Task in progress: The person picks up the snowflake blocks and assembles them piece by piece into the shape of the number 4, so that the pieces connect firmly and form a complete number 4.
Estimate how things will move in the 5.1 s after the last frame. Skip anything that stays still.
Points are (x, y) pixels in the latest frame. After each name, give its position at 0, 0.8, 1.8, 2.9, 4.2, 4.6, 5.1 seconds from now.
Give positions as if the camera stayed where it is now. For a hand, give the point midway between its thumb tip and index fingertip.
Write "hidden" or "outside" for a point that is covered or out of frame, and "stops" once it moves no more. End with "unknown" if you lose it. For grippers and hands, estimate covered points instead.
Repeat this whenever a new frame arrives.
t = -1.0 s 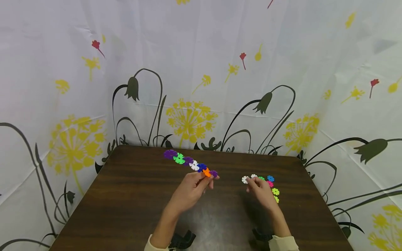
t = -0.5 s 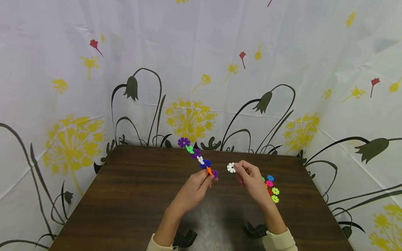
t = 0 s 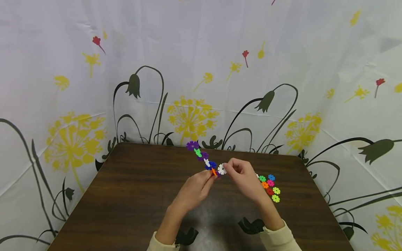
multicolored snowflake block chain: (207, 162) (203, 165) (208, 161) (213, 170) (211, 171) (209, 169) (206, 169)
white snowflake block: (222, 169) (216, 168) (214, 171) (226, 179) (224, 184) (221, 185) (217, 182)
dark green snowflake block: (260, 187) (260, 187) (260, 187) (260, 187) (235, 175) (228, 179) (221, 178)
left hand: (207, 179) (206, 178) (206, 171) (222, 179) (220, 189) (216, 188) (210, 186)
right hand: (217, 169) (214, 169) (209, 170) (252, 187) (229, 175) (222, 180) (215, 180)

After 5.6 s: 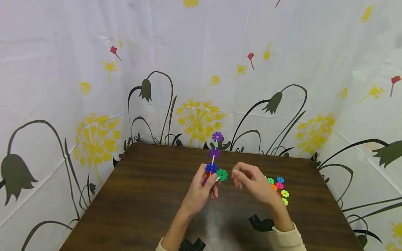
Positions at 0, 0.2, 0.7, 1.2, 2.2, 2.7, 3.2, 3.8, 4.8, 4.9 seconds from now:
multicolored snowflake block chain: (213, 161) (205, 164) (199, 158) (191, 155) (207, 162) (212, 164) (208, 166) (202, 160) (184, 159) (185, 160)
white snowflake block: (217, 179) (214, 179) (207, 175) (203, 169) hidden hidden hidden hidden hidden hidden
dark green snowflake block: (222, 175) (219, 174) (211, 171) (205, 165) (215, 169) (217, 170) (213, 171) (210, 166) (201, 163) (203, 163)
white snowflake block: (262, 177) (262, 177) (262, 177) (260, 179) (225, 166) (222, 168) (216, 168) (214, 162) (203, 158) (204, 157)
left hand: (209, 173) (208, 172) (201, 167) (195, 162) (205, 167) (208, 168) (203, 169) (200, 164) (194, 161) (195, 161)
right hand: (226, 174) (244, 169) (254, 174) (253, 180) (225, 171) (221, 172) (216, 172) (221, 166) (266, 178) (266, 178)

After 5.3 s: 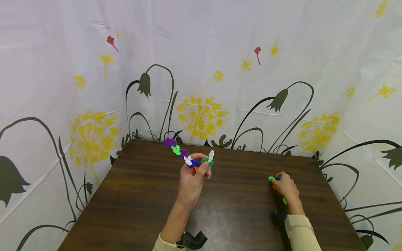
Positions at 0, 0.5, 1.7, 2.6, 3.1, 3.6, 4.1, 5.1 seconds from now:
multicolored snowflake block chain: (188, 161) (192, 160) (202, 164) (204, 165) (205, 166) (206, 166) (208, 170) (206, 169)
dark green snowflake block: (207, 162) (209, 164) (217, 171) (219, 172) (216, 173) (217, 172) (219, 175) (224, 180)
white snowflake block: (211, 156) (215, 160) (225, 168) (227, 170) (224, 171) (225, 170) (228, 179) (226, 175)
light green snowflake block: (271, 178) (266, 179) (225, 158) (225, 160) (222, 159) (227, 159) (241, 172) (258, 171)
left hand: (200, 159) (207, 160) (216, 170) (219, 171) (217, 170) (218, 169) (220, 172) (216, 173)
right hand: (265, 176) (259, 178) (226, 159) (227, 164) (223, 163) (226, 165) (259, 178) (275, 180)

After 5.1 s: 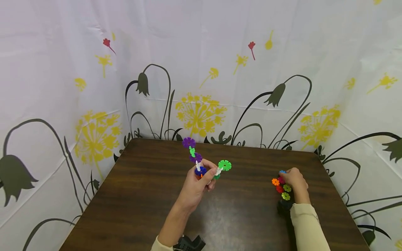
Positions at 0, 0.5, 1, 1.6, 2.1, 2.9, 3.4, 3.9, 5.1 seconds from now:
multicolored snowflake block chain: (199, 166) (197, 164) (204, 167) (202, 168) (201, 166) (193, 156) (191, 156) (194, 157) (206, 163)
dark green snowflake block: (216, 176) (215, 173) hidden hidden hidden (212, 163) (207, 162) (212, 166) (221, 174)
white snowflake block: (219, 171) (217, 166) (222, 169) (220, 170) (219, 169) (214, 156) (209, 156) (213, 160) (224, 168)
light green snowflake block: (224, 165) (222, 161) (228, 164) (226, 166) (225, 165) (218, 149) (213, 149) (218, 153) (231, 163)
light blue snowflake block: (283, 172) (274, 166) (246, 157) (233, 162) (230, 162) (220, 142) (214, 141) (221, 146) (237, 158)
pink snowflake block: (281, 180) (281, 180) (281, 180) (281, 180) (281, 180) (281, 180) (280, 181) (269, 170) (244, 153)
left hand: (209, 169) (207, 166) (211, 168) (209, 169) (208, 168) (202, 158) (198, 157) (202, 160) (212, 167)
right hand: (274, 176) (266, 167) (243, 158) (230, 163) (228, 163) (274, 177) (274, 180) (265, 169) (242, 152)

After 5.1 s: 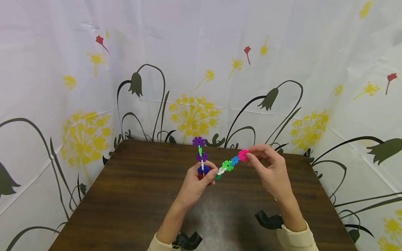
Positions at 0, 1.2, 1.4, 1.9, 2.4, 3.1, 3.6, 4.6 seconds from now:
multicolored snowflake block chain: (203, 166) (200, 163) (196, 161) (193, 167) (195, 168) (193, 172) (196, 173) (193, 172)
dark green snowflake block: (217, 176) (213, 176) (212, 170) (212, 168) (214, 168) (212, 173) (214, 177) (211, 175)
white snowflake block: (221, 171) (218, 169) (215, 164) (213, 162) (214, 162) (212, 169) stops
light green snowflake block: (228, 165) (224, 165) (220, 159) (215, 155) (215, 155) (215, 163) (217, 164) (214, 163)
light blue snowflake block: (235, 160) (231, 161) (226, 152) (219, 148) (217, 147) (218, 156) (220, 158) (216, 157)
pink snowflake block: (244, 155) (231, 156) (227, 147) (219, 140) (219, 137) (218, 144) (222, 146) (218, 144)
neon yellow snowflake block: (278, 198) (278, 198) (278, 198) (278, 198) (277, 196) (252, 165) (229, 168) (221, 164)
left hand: (209, 170) (206, 169) (203, 165) stops
right hand: (239, 154) (233, 156) (240, 154) (266, 184) (269, 195) (246, 167) (225, 169) (239, 174)

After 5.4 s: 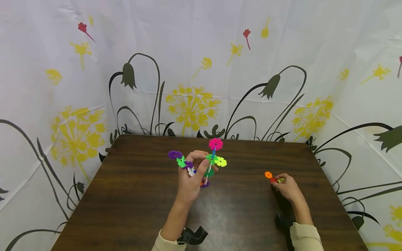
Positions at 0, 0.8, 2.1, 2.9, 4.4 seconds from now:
multicolored snowflake block chain: (192, 171) (198, 173) (197, 170) (199, 169) (202, 177)
white snowflake block: (207, 179) (214, 182) (211, 181) (210, 184) (207, 198)
dark green snowflake block: (210, 172) (218, 175) (214, 174) (214, 176) (214, 191)
white snowflake block: (210, 167) (217, 170) (214, 168) (216, 169) (219, 185)
light green snowflake block: (212, 159) (219, 162) (218, 160) (219, 161) (226, 180)
light blue snowflake block: (214, 153) (221, 155) (220, 153) (223, 153) (232, 174)
pink snowflake block: (215, 144) (223, 147) (223, 145) (226, 146) (239, 169)
neon yellow snowflake block: (220, 162) (232, 165) (227, 163) (227, 166) (228, 190)
red snowflake block: (274, 181) (250, 167) (235, 166) (234, 170) (235, 199)
neon yellow snowflake block: (281, 180) (281, 180) (281, 180) (279, 181) (223, 168)
left hand: (201, 160) (207, 162) (206, 159) (208, 163) (213, 179)
right hand: (265, 180) (239, 168) (226, 172) (269, 178) (217, 163)

